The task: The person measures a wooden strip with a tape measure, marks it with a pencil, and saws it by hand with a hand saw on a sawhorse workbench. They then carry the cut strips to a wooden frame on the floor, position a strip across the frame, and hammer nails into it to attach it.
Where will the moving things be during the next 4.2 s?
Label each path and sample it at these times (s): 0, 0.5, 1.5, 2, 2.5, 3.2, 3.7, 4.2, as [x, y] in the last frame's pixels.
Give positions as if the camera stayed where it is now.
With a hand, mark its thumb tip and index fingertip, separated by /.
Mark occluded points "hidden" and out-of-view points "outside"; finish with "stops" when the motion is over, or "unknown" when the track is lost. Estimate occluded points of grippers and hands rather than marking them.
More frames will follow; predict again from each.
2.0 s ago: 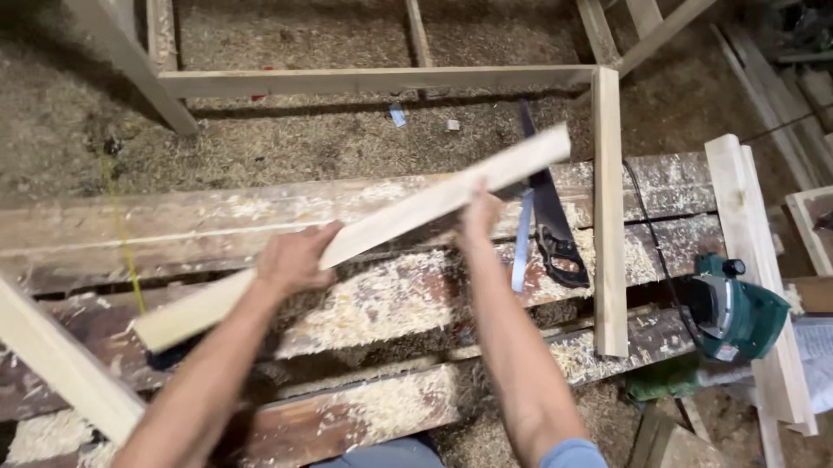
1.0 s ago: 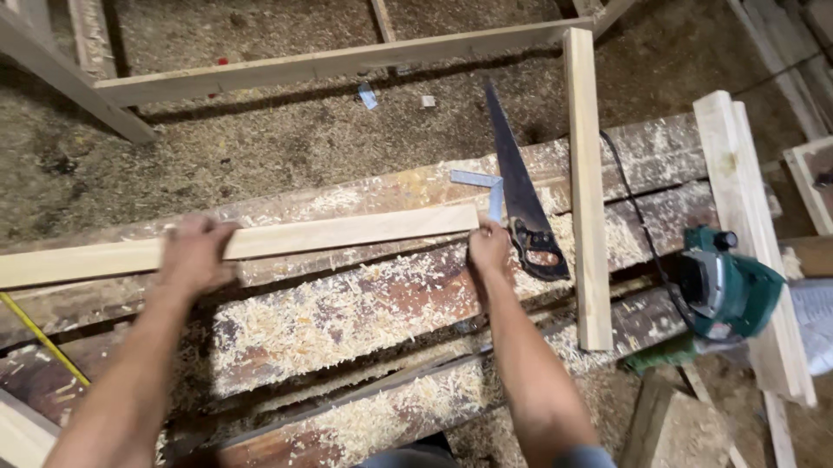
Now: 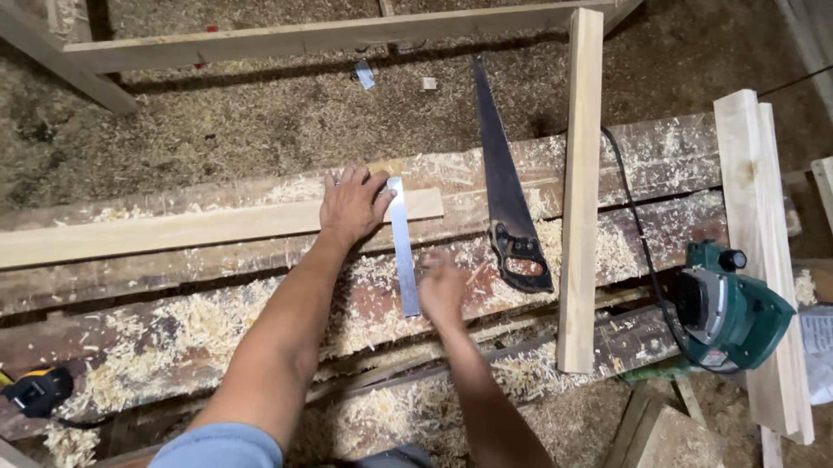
metal try square: [400, 224] [400, 216] [405, 221] [440, 224] [499, 228] [472, 243] stops
orange pencil: hidden hidden [412, 205] [427, 243] [455, 261] [444, 265] stops
hand saw with black handle: [505, 192] [505, 192] [505, 192] [505, 192] [505, 192] [511, 206] [474, 215] [387, 237]
left hand: [393, 195]/[385, 175] [390, 197]/[387, 177] [392, 204]/[389, 185] [412, 208]/[402, 176] [366, 231]/[349, 198] [380, 224]/[366, 190] [382, 226]/[363, 198] [373, 211]/[368, 201]
right hand: [433, 267]/[427, 251] [438, 224]/[439, 223] [422, 225]/[420, 218] [430, 255]/[430, 256] [442, 266]/[455, 259] [510, 292]/[522, 279] [480, 273]/[480, 280] [416, 322]/[413, 306]

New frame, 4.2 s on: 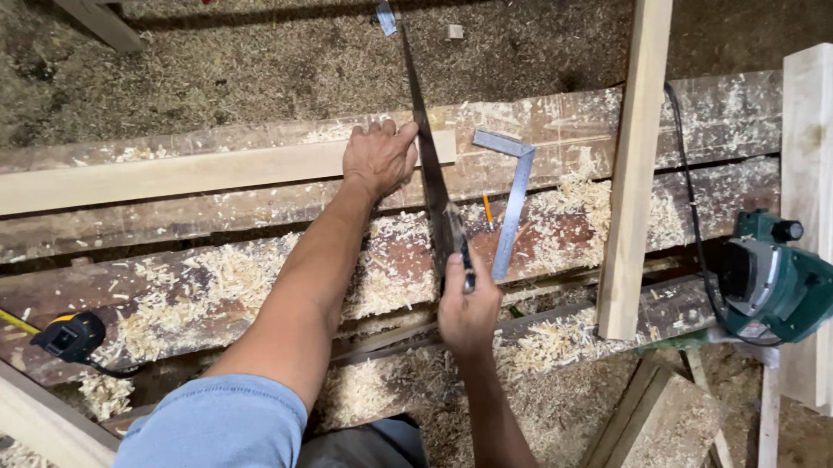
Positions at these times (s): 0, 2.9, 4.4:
hand saw with black handle: [433, 175] [421, 120] [427, 229]
right hand: [459, 268]/[454, 252] [433, 184]/[435, 180] [442, 205]/[435, 199]

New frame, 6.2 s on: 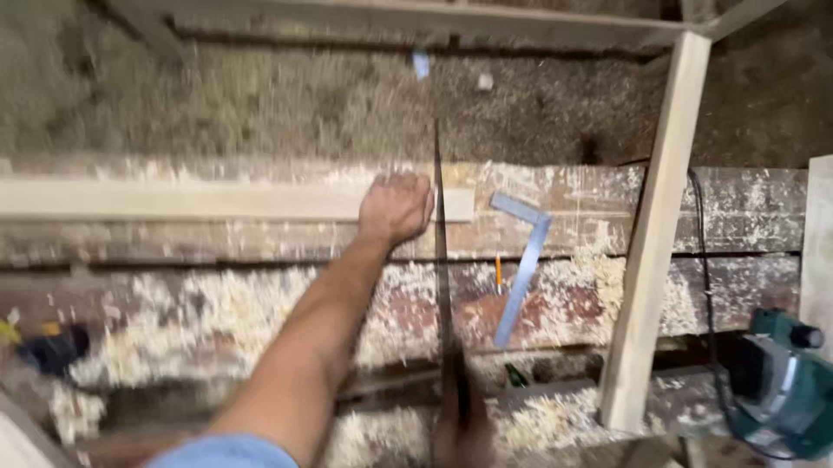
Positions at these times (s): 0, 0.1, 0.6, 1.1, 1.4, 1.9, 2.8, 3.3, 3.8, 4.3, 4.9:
pale wooden strip: [215, 200] [229, 199] [229, 182] [234, 187] [258, 188] [265, 186] [253, 185] [245, 184] [250, 184] [234, 181] [252, 181]
hand saw with black handle: [444, 286] [441, 157] [442, 177] [439, 217] [428, 139] [427, 149] [428, 127] [431, 175] [442, 242] [445, 278] [428, 146]
left hand: [427, 192]/[415, 191] [426, 194]/[415, 194] [424, 166]/[412, 165] [419, 173]/[405, 171] [417, 173]/[403, 168] [420, 179]/[411, 175] [419, 173]/[404, 171] stops
right hand: [443, 297]/[444, 283] [444, 248]/[442, 248] [452, 252]/[447, 249] [439, 257]/[444, 230] [433, 225]/[433, 213] [439, 224]/[443, 214] [439, 196]/[438, 193] [441, 241]/[441, 237] [450, 297]/[450, 284] [452, 329]/[456, 308] [440, 219]/[438, 210]

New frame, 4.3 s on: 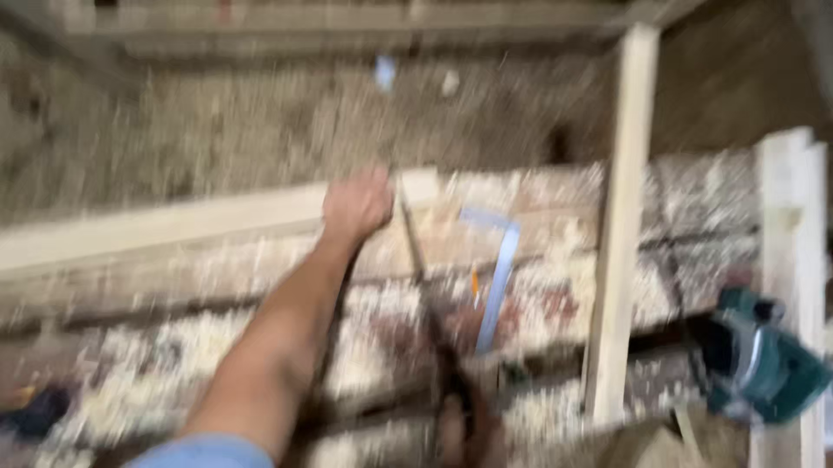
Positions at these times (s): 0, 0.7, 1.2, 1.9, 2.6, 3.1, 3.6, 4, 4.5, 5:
pale wooden strip: [202, 218] [233, 217] [148, 222] [144, 331] [279, 362] [577, 328] [829, 345] [605, 336] stops
orange pencil: [475, 282] [475, 282] [475, 282] [475, 282] [419, 303] [569, 388] [660, 385] [546, 340] hidden hidden
hand saw with black handle: [424, 292] [395, 162] [390, 142] [543, 224] [531, 225] stops
left hand: [389, 184]/[379, 180] [386, 185]/[376, 183] [387, 181]/[375, 176] [434, 296]/[434, 242] [403, 348]/[398, 296] [452, 274]/[462, 264] [618, 265]/[638, 252] [532, 303]/[542, 271] [184, 360]/[174, 337] outside
right hand: [436, 342]/[437, 321] [414, 235]/[412, 225] [411, 229]/[412, 214] [524, 298]/[550, 277] [429, 304]/[431, 286] [541, 374]/[543, 369] [616, 366]/[618, 365] [524, 327]/[530, 304] [264, 349]/[256, 329] outside/[99, 458]

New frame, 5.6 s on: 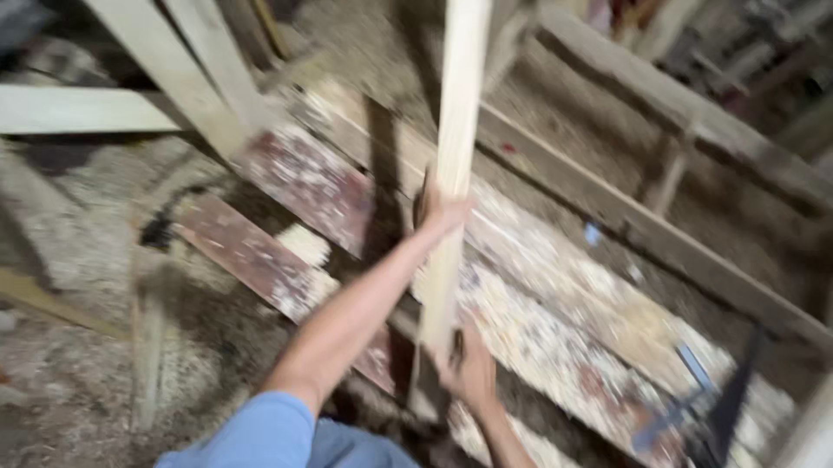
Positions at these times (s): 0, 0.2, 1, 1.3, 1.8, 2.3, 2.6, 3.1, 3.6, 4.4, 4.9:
pale wooden strip: [452, 182] [558, 191] [514, 255] [508, 256] [520, 265] [503, 254] stops
metal try square: [683, 406] [683, 406] [683, 406] [676, 411] [665, 390] [682, 404] stops
black and yellow tape measure: [399, 257] [399, 257] [399, 257] [399, 257] [399, 257] [399, 257] [396, 251] [431, 255] [458, 290] [471, 222] [380, 152]
left hand: [478, 203]/[437, 168] [542, 228]/[533, 189] [529, 295]/[548, 262] [556, 328]/[573, 291] [591, 356]/[614, 317] [536, 315]/[539, 284] [437, 253]/[418, 226] [439, 266]/[442, 251] [470, 297]/[469, 293] [470, 227]/[470, 220] [393, 162]/[404, 159]
right hand: [434, 344]/[457, 332] [527, 309]/[548, 298] [634, 417]/[676, 444] [635, 427]/[653, 442] [622, 420]/[643, 425] [603, 388]/[617, 367] [541, 327]/[537, 315] [488, 257]/[481, 255] [582, 333]/[571, 332] [571, 300]/[561, 305] [479, 256]/[499, 236]

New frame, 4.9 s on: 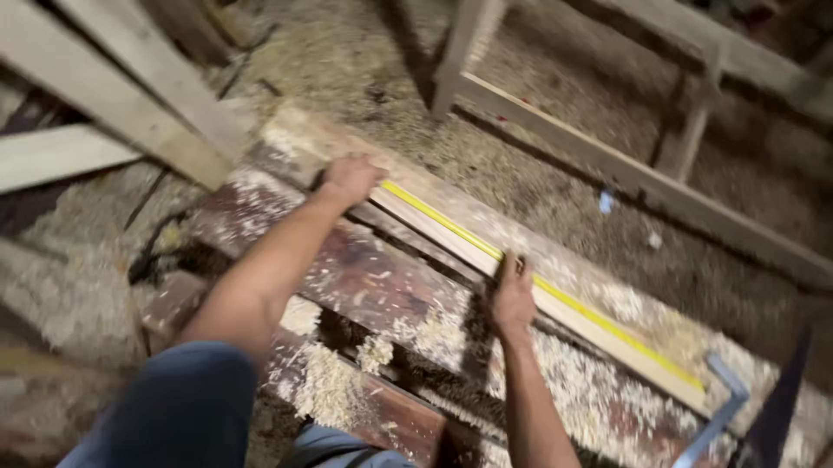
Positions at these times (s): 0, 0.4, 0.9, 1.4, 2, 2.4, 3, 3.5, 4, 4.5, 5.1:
pale wooden strip: [501, 273] [501, 273] [501, 273] [501, 273] [501, 273] [501, 273] [533, 287] [520, 240] [709, 323] [611, 373] [512, 292]
metal try square: [720, 419] [720, 419] [720, 419] [720, 419] [720, 419] [720, 419] [720, 419] [720, 419] [720, 419] [720, 419] [742, 412]
black and yellow tape measure: [362, 178] [373, 201] [374, 201] [372, 203] [371, 202] [410, 308] [390, 294] [315, 285] stops
left hand: [379, 181]/[391, 174] [393, 206]/[404, 201] [392, 208]/[404, 205] [387, 208]/[400, 206] [393, 207]/[405, 192] [445, 311]/[444, 315] [410, 256]/[416, 264] [319, 248]/[303, 231] [659, 348]/[662, 282] [592, 388]/[617, 345] [530, 317]/[551, 288]
right hand: [489, 282]/[510, 257] [511, 280]/[537, 254] [431, 229]/[434, 218] [415, 222]/[417, 225] [464, 222]/[460, 225] [617, 329]/[595, 323] [489, 274]/[513, 256] [504, 252]/[536, 233] [737, 278]/[811, 270] [698, 418]/[692, 412] [688, 430]/[705, 445]

